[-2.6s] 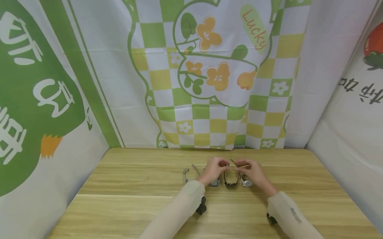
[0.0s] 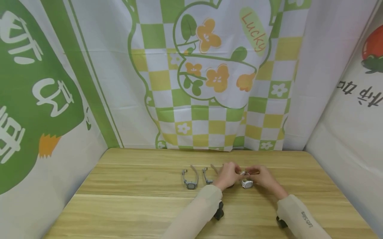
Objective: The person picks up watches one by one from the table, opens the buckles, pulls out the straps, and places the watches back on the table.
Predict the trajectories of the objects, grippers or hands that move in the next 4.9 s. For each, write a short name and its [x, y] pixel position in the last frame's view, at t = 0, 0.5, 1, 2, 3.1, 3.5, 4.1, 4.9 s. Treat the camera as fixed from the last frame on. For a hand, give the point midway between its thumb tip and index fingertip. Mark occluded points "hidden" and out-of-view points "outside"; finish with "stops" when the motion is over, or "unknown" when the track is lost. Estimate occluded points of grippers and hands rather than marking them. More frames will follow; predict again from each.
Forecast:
right hand: [240, 172] [241, 173] [242, 171] [245, 167] stops

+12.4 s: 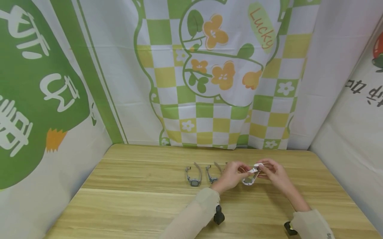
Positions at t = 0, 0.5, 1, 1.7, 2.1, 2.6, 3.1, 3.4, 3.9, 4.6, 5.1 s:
right hand: [252, 163] [252, 162] [254, 159] [257, 159] stops

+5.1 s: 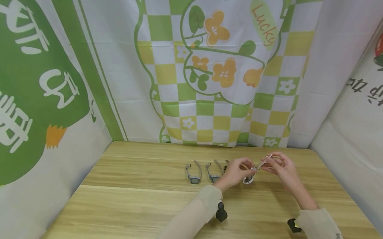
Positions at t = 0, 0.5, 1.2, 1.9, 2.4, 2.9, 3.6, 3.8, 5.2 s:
left hand: [249, 168] [250, 168] [250, 168] [251, 166] [250, 165] [247, 162] [244, 161] stops
right hand: [259, 157] [259, 156] [259, 155] [256, 157] [259, 155] [257, 159] [252, 167] stops

